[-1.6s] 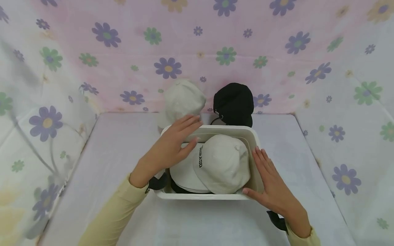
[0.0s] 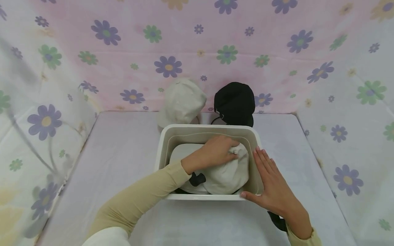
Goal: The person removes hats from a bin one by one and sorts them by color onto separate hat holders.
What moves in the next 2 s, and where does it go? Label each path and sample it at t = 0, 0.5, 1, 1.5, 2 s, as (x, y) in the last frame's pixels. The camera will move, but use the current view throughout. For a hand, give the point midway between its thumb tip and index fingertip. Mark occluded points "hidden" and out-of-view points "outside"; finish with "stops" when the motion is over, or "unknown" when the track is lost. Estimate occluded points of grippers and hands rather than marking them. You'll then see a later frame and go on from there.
white baseball cap with black lettering: (218, 169) (219, 168) (220, 164) (222, 157) (210, 119)
left hand: (234, 154) (236, 148) (234, 143) (230, 132) (210, 86)

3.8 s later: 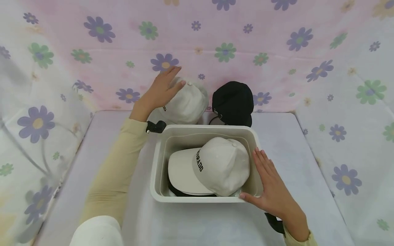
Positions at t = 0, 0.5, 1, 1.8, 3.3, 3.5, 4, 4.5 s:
white baseball cap with black lettering: (182, 104) (182, 104) (182, 104) (176, 103) (172, 90) (172, 88) (175, 88) (178, 102)
left hand: (179, 75) (143, 92) (136, 105) (147, 107) (138, 91) (137, 91) (140, 93) (148, 108)
right hand: (242, 174) (237, 165) (194, 85) (190, 87) (191, 85) (191, 78) (191, 75) (189, 93)

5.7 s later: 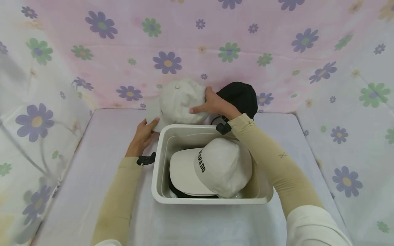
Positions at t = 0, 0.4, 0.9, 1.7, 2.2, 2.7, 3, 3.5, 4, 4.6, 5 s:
left hand: (153, 117) (158, 118) (156, 121) (143, 124) (163, 111) (221, 125) (229, 132) (237, 141) (238, 149) stops
right hand: (194, 99) (194, 99) (194, 98) (209, 95) (243, 142) (243, 167) (243, 171) (248, 176) (247, 177) unknown

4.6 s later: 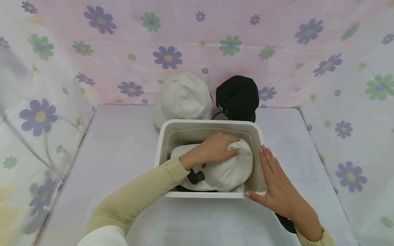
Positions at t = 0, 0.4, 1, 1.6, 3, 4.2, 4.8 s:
white baseball cap with black lettering: (219, 166) (219, 166) (221, 163) (225, 158) (182, 72) (187, 97) (186, 98)
left hand: (237, 146) (237, 144) (236, 138) (233, 129) (184, 46) (193, 79) (192, 80)

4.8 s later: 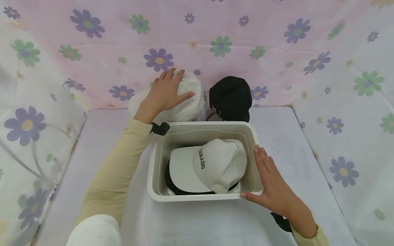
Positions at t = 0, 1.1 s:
left hand: (184, 82) (134, 105)
right hand: (243, 171) (191, 96)

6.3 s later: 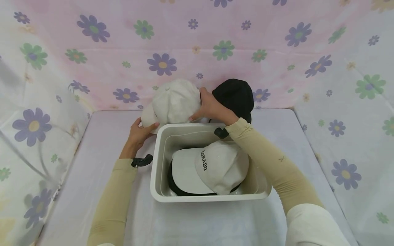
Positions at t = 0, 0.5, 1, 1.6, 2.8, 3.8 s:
left hand: (149, 120) (148, 118) (147, 125) (153, 102) (237, 147) (233, 153)
right hand: (189, 107) (189, 106) (193, 109) (233, 123) (245, 171) (245, 172)

